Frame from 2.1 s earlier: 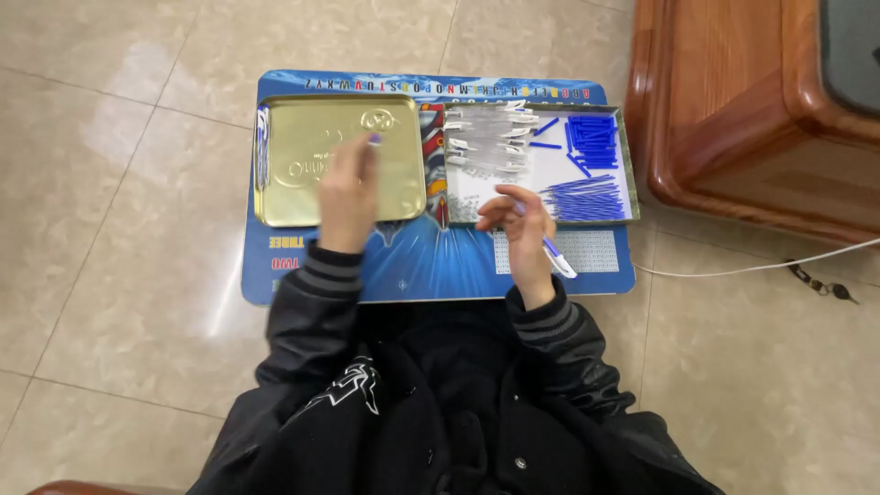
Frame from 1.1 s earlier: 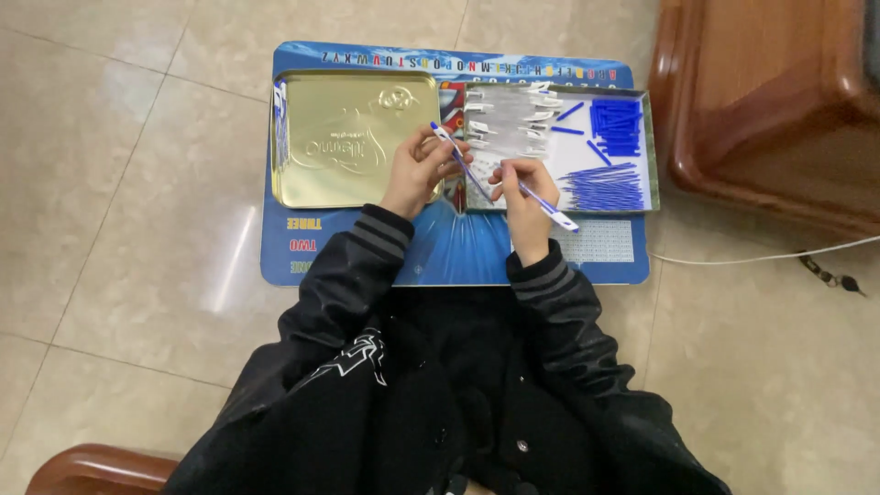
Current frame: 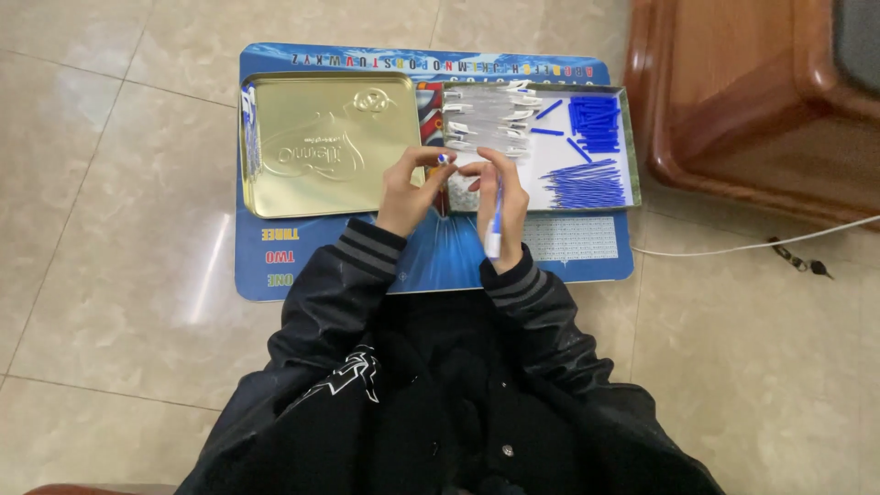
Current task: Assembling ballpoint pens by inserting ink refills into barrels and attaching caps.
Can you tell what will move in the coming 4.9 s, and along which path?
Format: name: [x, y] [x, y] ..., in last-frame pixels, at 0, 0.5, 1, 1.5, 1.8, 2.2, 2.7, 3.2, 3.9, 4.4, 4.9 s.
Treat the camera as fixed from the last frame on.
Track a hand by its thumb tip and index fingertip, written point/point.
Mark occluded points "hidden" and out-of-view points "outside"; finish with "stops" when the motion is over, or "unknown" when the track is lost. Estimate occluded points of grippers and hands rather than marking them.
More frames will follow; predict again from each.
clear ballpoint pen with white clip: [496, 213] [509, 248] [633, 110] [642, 111] [556, 186] [503, 171] [582, 128] [519, 148] [496, 177] [511, 176] [592, 185]
clear ballpoint pen with white clip: [444, 161] [458, 179] [439, 156] [460, 172] [473, 153] [479, 141] [551, 80] [493, 109] hidden hidden hidden
thin blue ink refill: hidden hidden hidden hidden hidden hidden [474, 148] [470, 145] [415, 107] [464, 145] [572, 164]
left hand: [458, 168]/[447, 152] [457, 175]/[466, 169] [444, 161]/[444, 150] [442, 162]/[439, 139] [422, 144]/[425, 140] [454, 168]/[456, 156] [461, 178]/[466, 170] [459, 174]/[462, 164] [420, 144]/[432, 140] [465, 180]/[459, 153] [448, 162]/[450, 164]
right hand: [488, 165]/[477, 150] [483, 203]/[477, 193] [617, 101]/[619, 98] [623, 101]/[623, 90] [528, 159]/[521, 145] [473, 129]/[473, 126] [540, 63]/[525, 71] [474, 118]/[480, 107] [468, 177]/[474, 173] [470, 144]/[466, 133] [579, 176]/[575, 165]

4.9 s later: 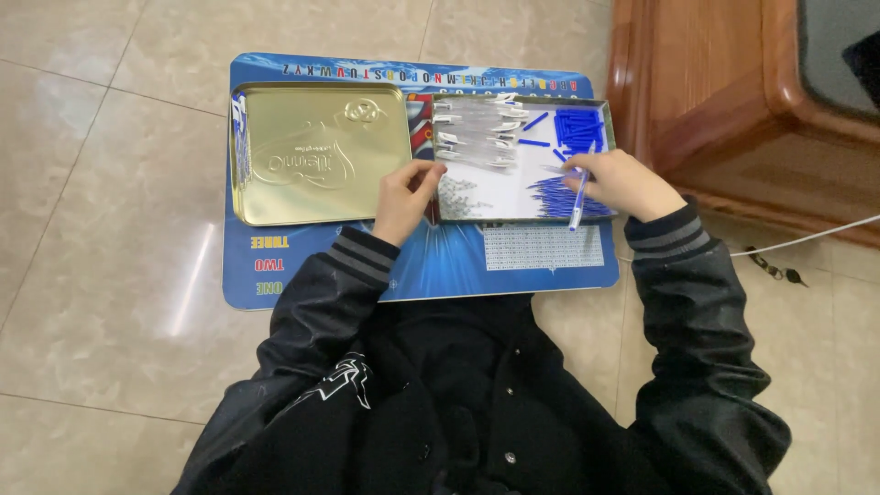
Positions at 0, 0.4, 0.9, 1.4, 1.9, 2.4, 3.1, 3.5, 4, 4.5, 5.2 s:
clear ballpoint pen with white clip: [580, 193] [501, 152] [486, 145] [532, 193] [553, 182] [564, 193] [488, 211] [479, 212] [480, 213] [496, 219] [590, 191]
clear ballpoint pen with white clip: [236, 140] [236, 140] [236, 140] [236, 140] [265, 132] [274, 147] [400, 157] [409, 158] [408, 164] [456, 159] [431, 147]
clear ballpoint pen with white clip: [242, 138] [242, 138] [242, 138] [242, 138] [285, 118] [299, 127] [268, 150] stops
left hand: [440, 169]/[443, 170] [439, 169]/[442, 171] [441, 171]/[444, 172] [278, 126]/[256, 109] [283, 129]/[279, 115] [298, 137]/[290, 126] [419, 155]/[422, 139] [427, 164]/[430, 146] [430, 164]/[431, 148] [463, 168]/[463, 150] [423, 159]/[429, 146]
right hand: [568, 184]/[564, 173] [486, 149]/[485, 136] [472, 137]/[471, 122] [507, 169]/[504, 149] [536, 148]/[533, 133] [543, 156]/[509, 155] [440, 178]/[442, 170] [440, 172]/[443, 163] [436, 176]/[438, 167] [467, 164]/[466, 150] [582, 124]/[578, 117]

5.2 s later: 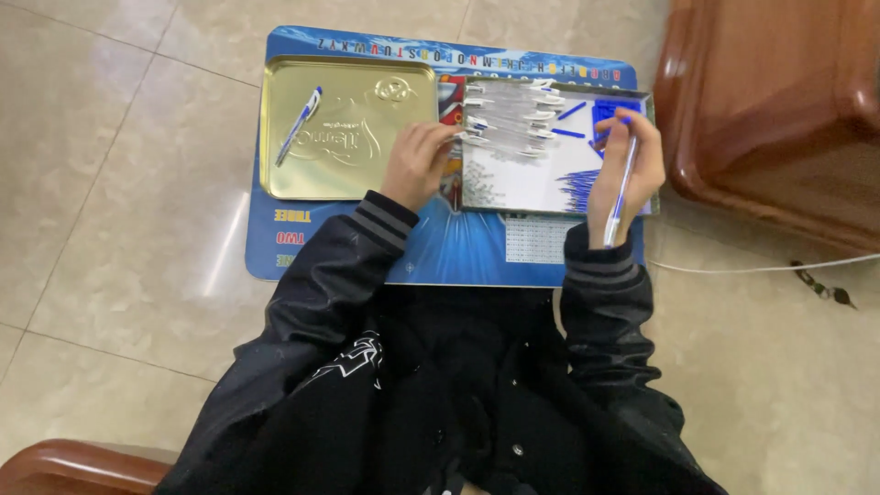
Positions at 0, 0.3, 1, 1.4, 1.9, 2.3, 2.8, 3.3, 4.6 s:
clear ballpoint pen with white clip: [622, 193] [628, 133] [574, 185] [540, 202] [550, 173] [597, 179] [680, 197] [653, 197] [675, 222]
clear ballpoint pen with white clip: [455, 135] [458, 129] [456, 148] [489, 164] [485, 148] [474, 145] [454, 115] [523, 90] hidden
thin blue ink refill: hidden hidden hidden hidden hidden [522, 155] [611, 171] [608, 171] hidden
left hand: [450, 145]/[458, 133] [450, 142]/[450, 127] [470, 151]/[475, 142] [495, 173]/[503, 153] [509, 146]/[490, 146] [501, 150]/[489, 139] [493, 153]/[481, 158] [524, 97]/[525, 95] [319, 87]/[313, 97]
right hand: [621, 121]/[617, 112] [607, 114]/[605, 108] [539, 144]/[523, 138] [491, 174]/[485, 158] [508, 155]/[499, 151] [545, 159]/[541, 151] [630, 175]/[628, 161] [642, 172]/[641, 165] [649, 181]/[635, 163]

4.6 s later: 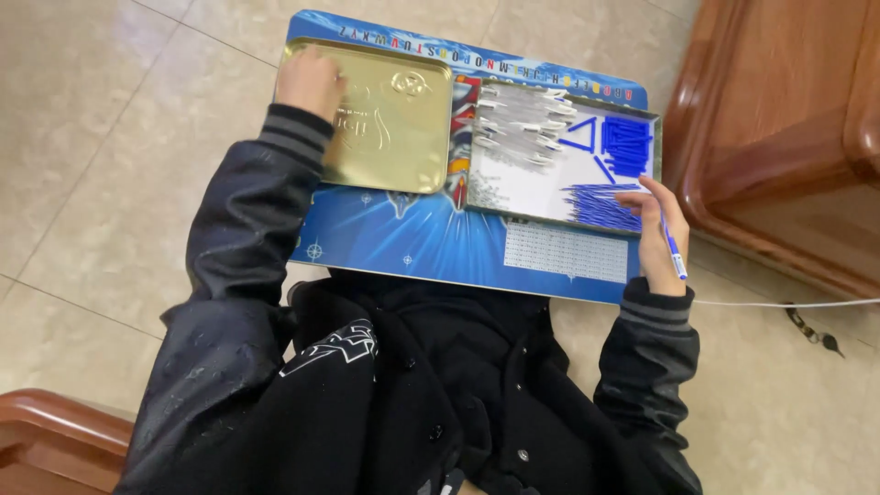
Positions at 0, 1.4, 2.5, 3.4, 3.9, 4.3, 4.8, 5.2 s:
clear ballpoint pen with white clip: [670, 241] [533, 209] [542, 224] [630, 153] [630, 144] [547, 210] [707, 117] [572, 140]
clear ballpoint pen with white clip: hidden [466, 147] [473, 171] [488, 178] [516, 195] [537, 158] [699, 55] [540, 135]
thin blue ink refill: hidden hidden hidden hidden hidden hidden [520, 158] [469, 133]
left hand: [337, 74]/[330, 82] [474, 152]/[475, 131] [498, 169]/[488, 150] [499, 177]/[511, 160] [480, 165]/[482, 155] [501, 182]/[504, 175] [508, 193]/[513, 183] [469, 163]/[473, 153]
right hand: [649, 197]/[637, 179] [493, 166]/[494, 158] [529, 169]/[511, 149] [619, 141]/[623, 135] [619, 127]/[620, 114] [529, 161]/[516, 158] [683, 49]/[672, 50] [549, 135]/[554, 127]

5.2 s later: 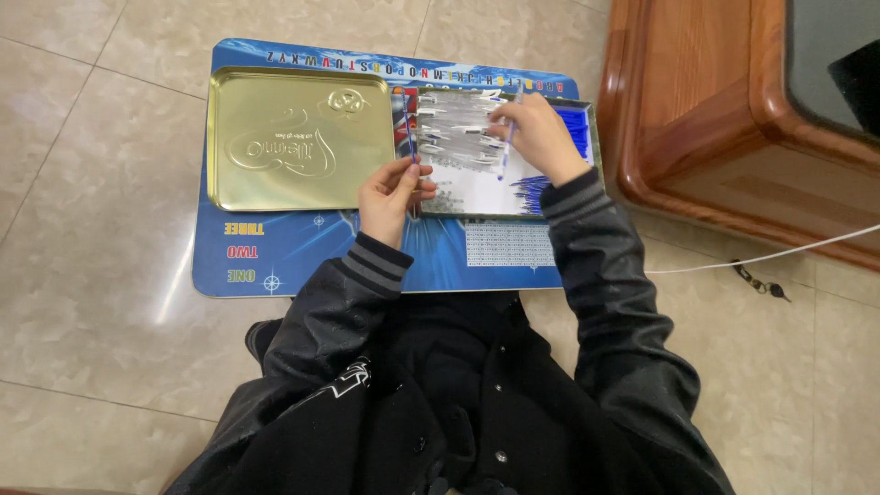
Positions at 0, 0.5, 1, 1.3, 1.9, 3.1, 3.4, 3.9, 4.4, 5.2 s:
clear ballpoint pen with white clip: [510, 133] [484, 132] [476, 175] [476, 175] [574, 202] [443, 175] [424, 179] [425, 172] [433, 173] [416, 169]
clear ballpoint pen with white clip: [478, 132] [453, 104] hidden hidden hidden hidden hidden hidden hidden hidden
thin blue ink refill: [410, 139] [417, 141] [404, 160] [416, 163] [549, 181] [540, 180] [525, 183] [491, 195] [471, 198] [549, 165]
left hand: [414, 168]/[417, 158] [418, 170]/[420, 160] [406, 168]/[406, 160] [416, 174]/[415, 170] [438, 186]/[448, 175] [452, 197]/[451, 189] [449, 192]/[441, 184] [448, 195]/[445, 184] [455, 196]/[452, 181] [428, 184]/[431, 176]
right hand: [488, 132]/[491, 123] [463, 106]/[463, 98] [448, 171]/[450, 171] [440, 152]/[430, 141] [563, 191]/[564, 182] [557, 183]/[566, 179] [481, 197]/[490, 188] [469, 194]/[477, 191] [458, 196]/[461, 193] [556, 165]/[550, 161]

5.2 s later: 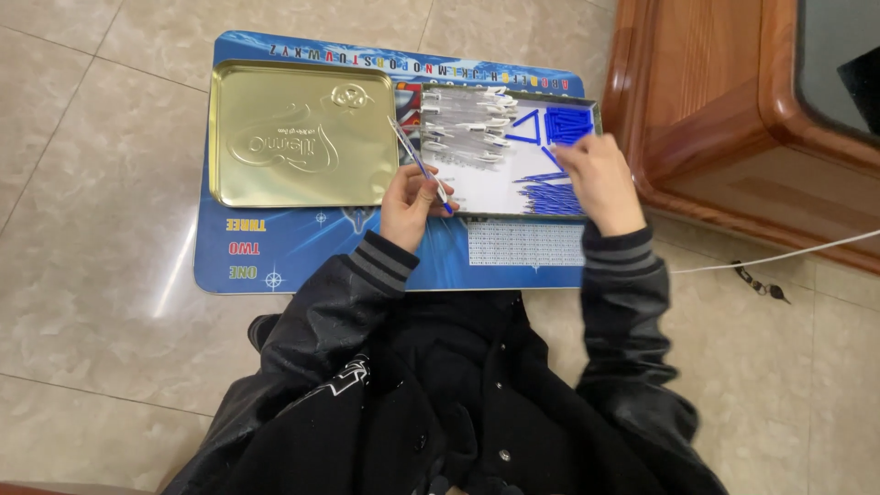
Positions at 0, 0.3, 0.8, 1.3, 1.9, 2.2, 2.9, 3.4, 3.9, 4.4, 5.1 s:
clear ballpoint pen with white clip: [419, 164] [437, 172] [481, 147] [495, 148] [511, 147] [562, 136] [574, 138] [566, 118] [665, 130] [668, 135] [677, 151]
left hand: [431, 179]/[434, 170] [442, 187]/[446, 176] [453, 192]/[453, 175] [453, 190]/[453, 182] [451, 190]/[447, 180] [446, 190]/[451, 174] [449, 199]/[442, 198] [462, 191]/[457, 190] [431, 203]/[432, 196] [430, 197]/[436, 189] [548, 121]/[540, 126]
right hand: [561, 161]/[555, 157] [530, 178]/[524, 161] [485, 151]/[480, 136] [488, 150]/[493, 140] [486, 166]/[487, 150] [537, 143]/[544, 132] [547, 146]/[553, 135] [537, 129]/[544, 114] [627, 130]/[637, 123] [630, 135]/[637, 127] [640, 148]/[645, 145]

